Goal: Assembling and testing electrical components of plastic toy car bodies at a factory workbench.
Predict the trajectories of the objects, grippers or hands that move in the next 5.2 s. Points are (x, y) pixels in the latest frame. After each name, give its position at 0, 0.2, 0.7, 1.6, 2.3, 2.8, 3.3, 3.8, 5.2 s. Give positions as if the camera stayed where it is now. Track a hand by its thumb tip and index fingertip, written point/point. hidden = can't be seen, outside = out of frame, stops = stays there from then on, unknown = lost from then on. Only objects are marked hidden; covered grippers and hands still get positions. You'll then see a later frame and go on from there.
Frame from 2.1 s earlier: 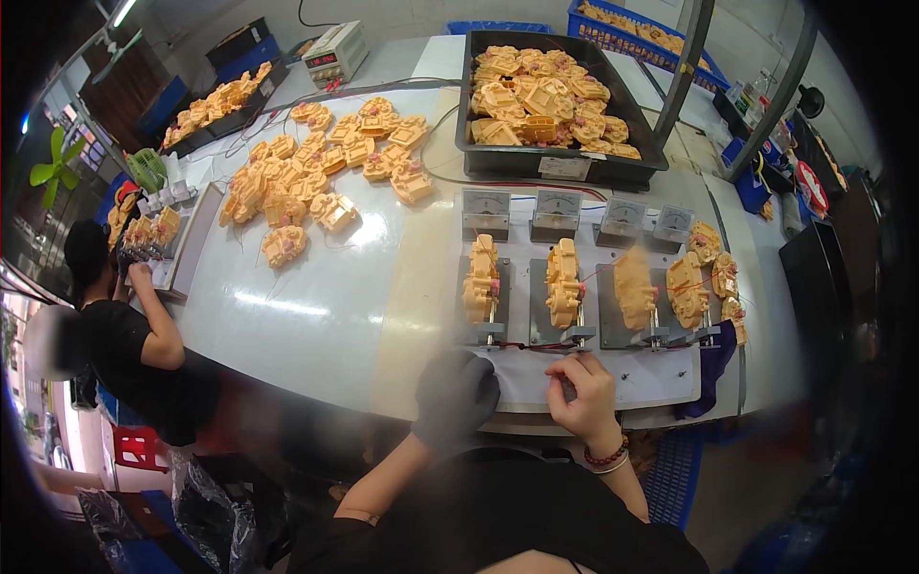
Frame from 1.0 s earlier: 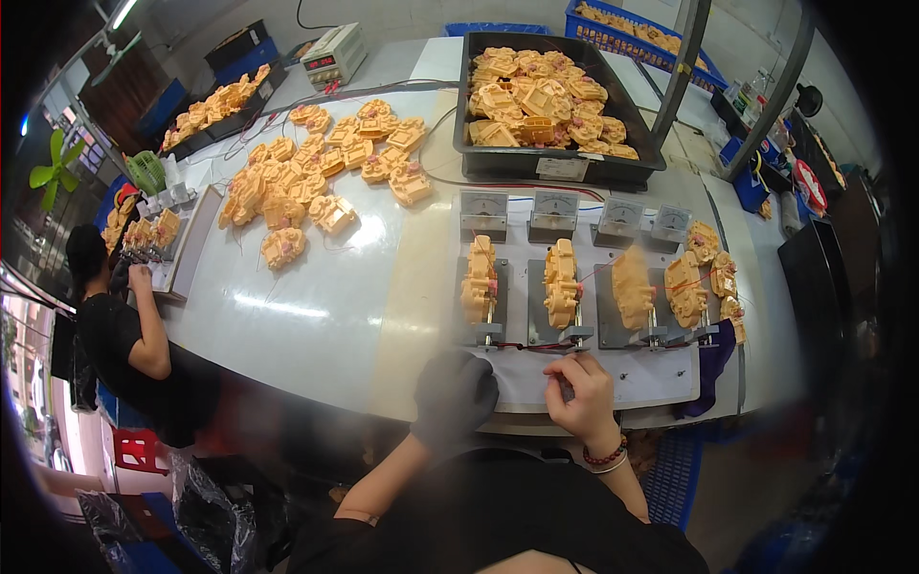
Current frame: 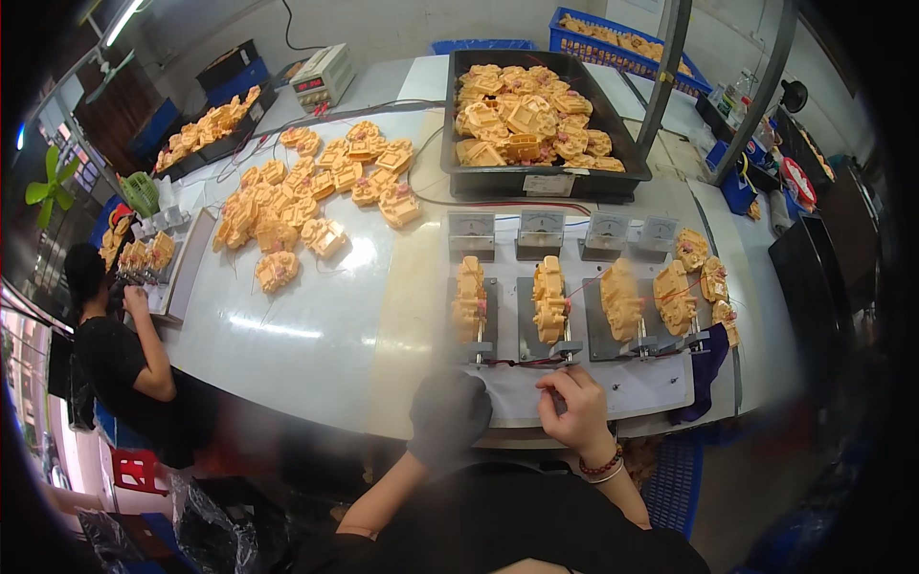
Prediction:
left hand: (483, 394)/(477, 393) (481, 398)/(476, 391) (481, 399)/(477, 395) (475, 395)/(472, 393) (446, 374)/(438, 360) (465, 377)/(460, 372) stops
right hand: (549, 391)/(546, 385) (549, 390)/(545, 384) (545, 393)/(542, 386) (538, 391)/(537, 384) (519, 391)/(521, 379) (523, 387)/(525, 382) (523, 390)/(526, 384) (526, 393)/(527, 386) (523, 389)/(521, 376)

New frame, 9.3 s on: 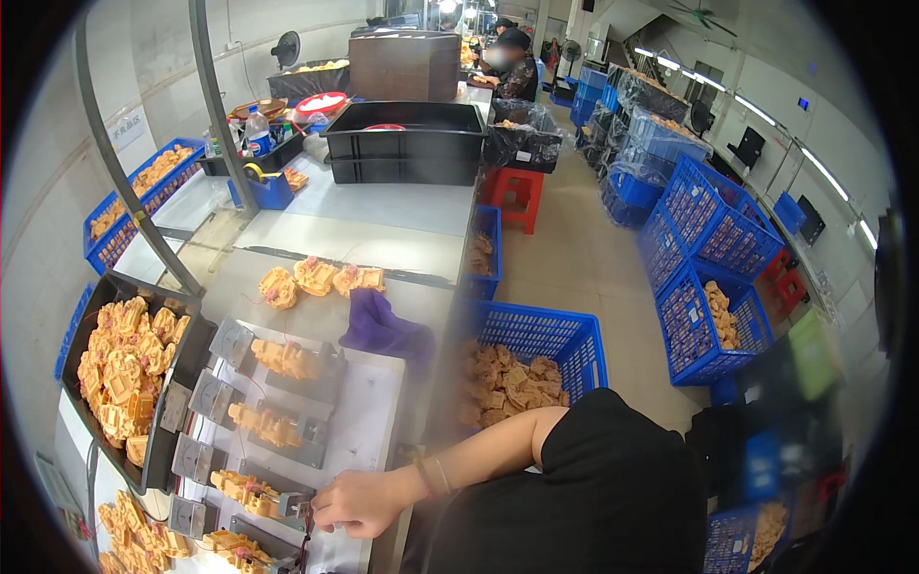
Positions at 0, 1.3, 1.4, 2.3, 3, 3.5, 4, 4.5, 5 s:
left hand: (326, 572)/outside (329, 572)/outside (327, 573)/outside (331, 571)/(320, 572) (336, 545)/(329, 546) (332, 568)/(330, 571) outside outside (348, 572)/(336, 573)
right hand: (350, 524)/(338, 525) (348, 525)/(338, 525) (348, 524)/(338, 525) (347, 514)/(335, 520) (348, 482)/(342, 486) (345, 511)/(337, 510) (355, 520)/(349, 522) (382, 513)/(377, 519) (357, 515)/(345, 519)

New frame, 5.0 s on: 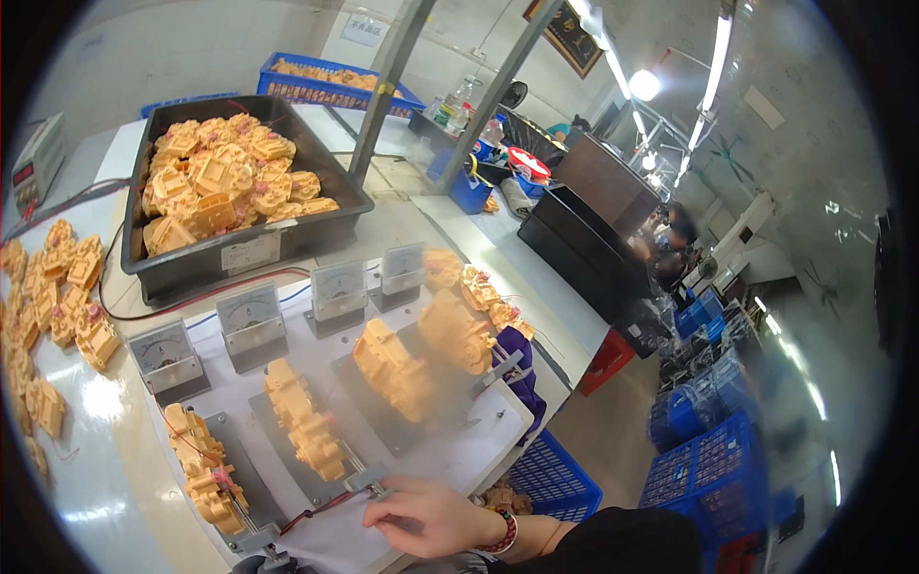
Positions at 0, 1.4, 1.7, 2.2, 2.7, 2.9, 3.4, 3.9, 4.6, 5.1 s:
left hand: (306, 570)/(289, 562) (312, 551)/(298, 547) (299, 549)/(289, 551) (306, 550)/(296, 553) (304, 549)/(294, 552) (302, 550)/(283, 543) unknown
right hand: (382, 525)/(369, 521) (391, 484)/(388, 483) (381, 488)/(374, 485) (389, 497)/(381, 494) (388, 498)/(379, 493) (393, 493)/(385, 484) (397, 461)/(385, 434) (396, 474)/(390, 456) (389, 519)/(383, 518) (441, 457)/(451, 451)

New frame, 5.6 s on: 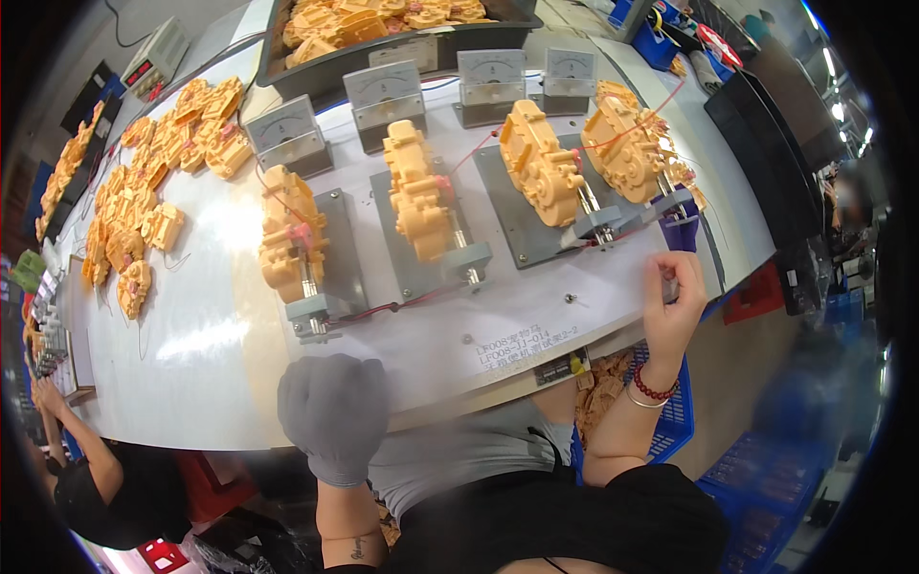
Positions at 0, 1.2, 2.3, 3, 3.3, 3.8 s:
left hand: (354, 364)/(349, 376) (366, 361)/(356, 390) (360, 368)/(345, 364) (379, 359)/(352, 361) (373, 360)/(349, 362) (372, 360)/(348, 362)
right hand: (652, 268)/(658, 264) (469, 347)/(467, 328) (464, 349)/(465, 329) (485, 342)/(493, 339) stops

